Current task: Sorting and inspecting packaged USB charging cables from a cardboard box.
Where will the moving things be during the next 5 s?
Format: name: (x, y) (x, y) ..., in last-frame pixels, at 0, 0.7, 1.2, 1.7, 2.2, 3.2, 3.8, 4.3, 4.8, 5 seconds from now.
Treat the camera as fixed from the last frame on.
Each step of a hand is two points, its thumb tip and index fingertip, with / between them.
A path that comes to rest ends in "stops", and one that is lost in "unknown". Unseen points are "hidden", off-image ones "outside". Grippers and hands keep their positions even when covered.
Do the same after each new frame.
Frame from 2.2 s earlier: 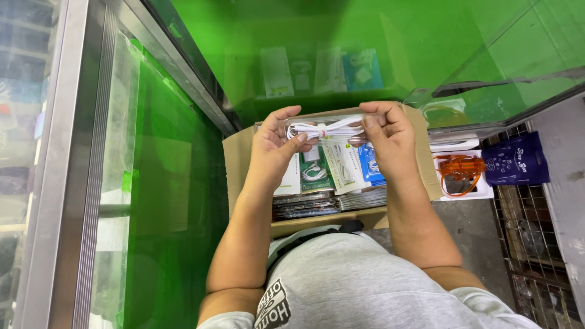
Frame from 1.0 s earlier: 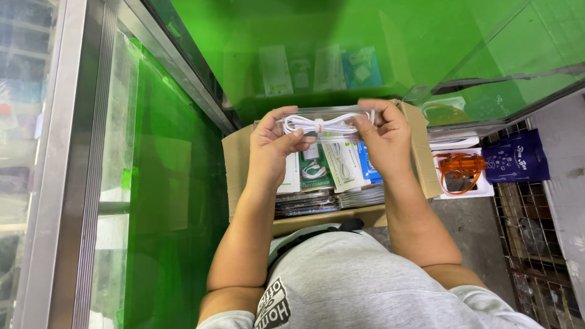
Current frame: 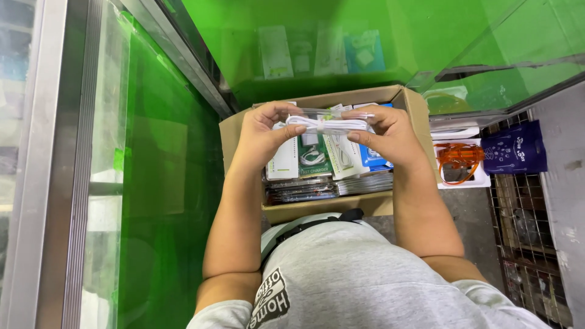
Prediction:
white cable in clear blister: (327, 124) (365, 103) (363, 103) (353, 111) (370, 86) (347, 102) (343, 101) (331, 98) (366, 92) (392, 66)
white and lime backing card: (282, 154) (279, 137) (279, 128) (287, 121) (311, 64) (247, 58) (243, 58) (270, 67) (328, 85) (351, 70)
left hand: (304, 129)/(299, 109) (289, 138)/(257, 121) (268, 132)/(267, 118) (280, 103)/(296, 88) (231, 79)/(166, 65) (208, 62)/(237, 9) (205, 65)/(232, 12) (234, 67)/(270, 23) (245, 108)/(291, 61) (282, 119)/(291, 89)
right hand: (351, 136)/(349, 115) (386, 117)/(393, 100) (387, 111)/(392, 94) (379, 106)/(376, 89) (396, 95)/(396, 82) (373, 105)/(375, 93) (368, 105)/(370, 93) (356, 106)/(356, 95) (393, 93)/(415, 63) (429, 61)/(471, 22)

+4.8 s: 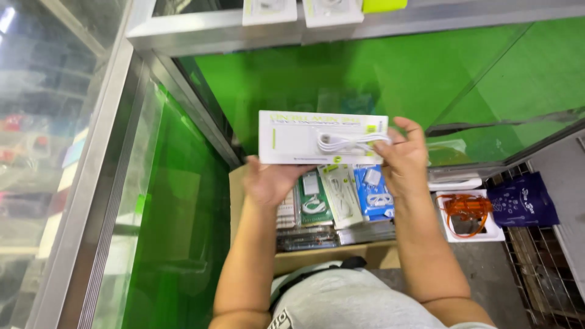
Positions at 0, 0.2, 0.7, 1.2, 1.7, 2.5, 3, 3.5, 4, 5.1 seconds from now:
white cable in clear blister: (353, 143) (374, 122) (339, 115) (343, 126) (342, 167) (338, 179) (341, 192) stops
white and lime backing card: (322, 138) (354, 126) (343, 105) (351, 109) (350, 141) (352, 142) (333, 208) stops
white cable in clear blister: (270, 4) (270, 4) (270, 4) (270, 4) hidden hidden hidden hidden hidden outside
white and lime backing card: (270, 9) (270, 9) (270, 9) (270, 9) hidden hidden hidden hidden hidden outside
left hand: (254, 157)/(292, 120) (285, 166)/(293, 141) (335, 173)/(329, 138) (343, 173)/(335, 146) (350, 195)/(338, 170) (341, 205)/(318, 182) (341, 205)/(324, 179) (328, 223)/(337, 191) (330, 215)/(338, 189) (212, 53)/(256, 53)
right hand: (379, 143)/(397, 118) (404, 118)/(432, 89) (374, 65)/(361, 68) (346, 116)/(389, 77) (340, 164)/(351, 143) (354, 192)/(353, 188) (370, 204)/(361, 184) (369, 195)/(356, 179) (350, 209)/(340, 187) (249, 56)/(244, 7)

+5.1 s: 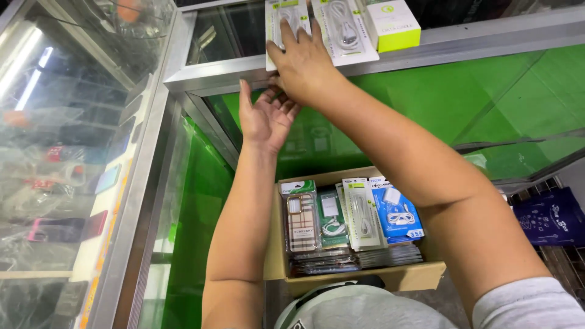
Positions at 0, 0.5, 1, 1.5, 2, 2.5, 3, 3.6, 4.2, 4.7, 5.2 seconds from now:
white cable in clear blister: (288, 27) (282, 122) (370, 148) (414, 134) (367, 153) (355, 175) (340, 187) (335, 194) (341, 201) (325, 194) (360, 174)
white and lime backing card: (288, 27) (276, 113) (360, 154) (324, 204) (301, 213) (308, 240) (308, 240) (308, 240) (308, 240) (308, 240) (304, 219)
left hand: (241, 83)/(280, 81) (257, 123)/(297, 92) (367, 203)/(344, 151) (320, 221)/(318, 200) (316, 217)/(308, 202) (331, 187)/(335, 169) (317, 185)/(315, 169) (303, 186)/(317, 181) (289, 183)/(311, 181) (308, 191)/(302, 177) (309, 199)/(291, 188)
right hand: (274, 84)/(271, 42) (301, 187)/(282, 149) (361, 176)/(372, 150) (421, 147)/(421, 128) (381, 157)/(368, 153) (355, 181)/(387, 150) (350, 193)/(354, 178) (352, 202)/(352, 191) (366, 205)/(366, 201) (349, 216)/(346, 188) (367, 188)/(371, 175)

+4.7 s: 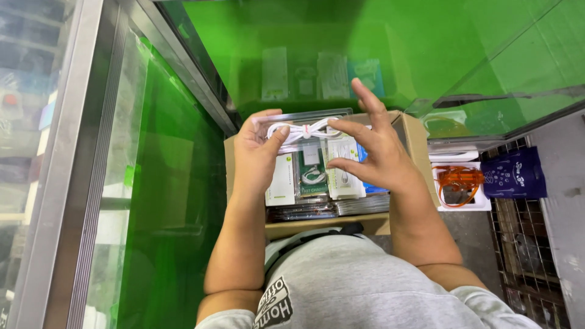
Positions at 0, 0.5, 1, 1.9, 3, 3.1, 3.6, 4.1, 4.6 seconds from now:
white cable in clear blister: (306, 132) (347, 111) (361, 104) hidden (339, 132) (339, 133) (331, 130) (333, 128) (379, 127)
white and lime backing card: (281, 174) (282, 162) (277, 154) (298, 102) (234, 92) (228, 92) (246, 95) (274, 100) (333, 134)
left hand: (288, 129)/(282, 112) (288, 142)/(270, 130) (284, 163)/(276, 149) (290, 137)/(237, 121) (237, 119)/(245, 93) (234, 119)/(240, 92) (250, 121)/(260, 98) (279, 127)/(291, 105) (294, 169)/(307, 144)
right hand: (332, 156)/(331, 124) (353, 128)/(359, 114) (381, 113)/(386, 93) (358, 120)/(355, 110) (364, 137)/(363, 125) (363, 136)/(361, 125) (351, 134)/(349, 123) (350, 128)/(357, 103) (398, 116)/(417, 94)

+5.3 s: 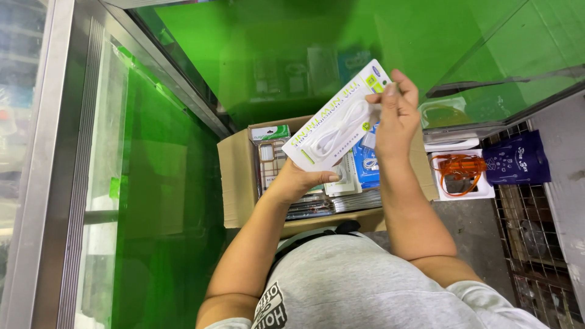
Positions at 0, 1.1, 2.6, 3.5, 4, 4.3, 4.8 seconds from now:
white cable in clear blister: (339, 125) (343, 154) (349, 149) (344, 162) stops
white and lime backing card: (336, 119) (342, 150) (348, 146) (343, 159) stops
left hand: (336, 176)/(334, 144) (338, 179)/(330, 160) (330, 181)/(323, 161) (335, 177)/(329, 160) (300, 38)/(316, 29) (252, 10)/(287, 3) (247, 8)/outside
right hand: (392, 89)/(374, 97) (338, 150)/(350, 137) (341, 157)/(355, 145) (343, 151)/(356, 143) (304, 4)/outside outside outside

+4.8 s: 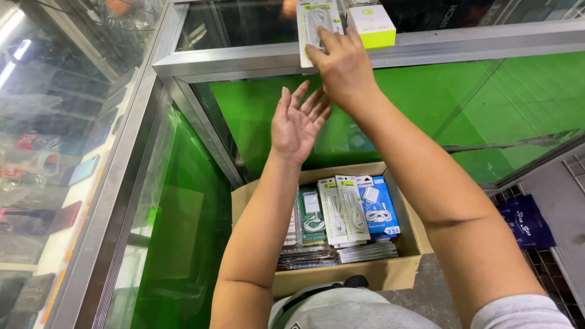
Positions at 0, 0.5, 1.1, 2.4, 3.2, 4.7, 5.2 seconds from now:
white cable in clear blister: (321, 31) (293, 130) (381, 142) (321, 195) (293, 190) (280, 192) (333, 179)
white and lime backing card: (320, 30) (283, 119) (358, 192) (290, 238) (290, 238) (290, 238) (297, 232)
left hand: (282, 90)/(309, 81) (269, 130)/(305, 103) (350, 232)/(341, 192) (294, 197)/(292, 179) (270, 167)/(276, 154) (279, 183)/(266, 166) (306, 219)/(283, 197)
right hand: (320, 69)/(309, 46) (301, 189)/(306, 154) (384, 155)/(389, 140) (349, 189)/(363, 175) (307, 213)/(312, 203) (294, 219)/(289, 193) (347, 196)/(353, 180)

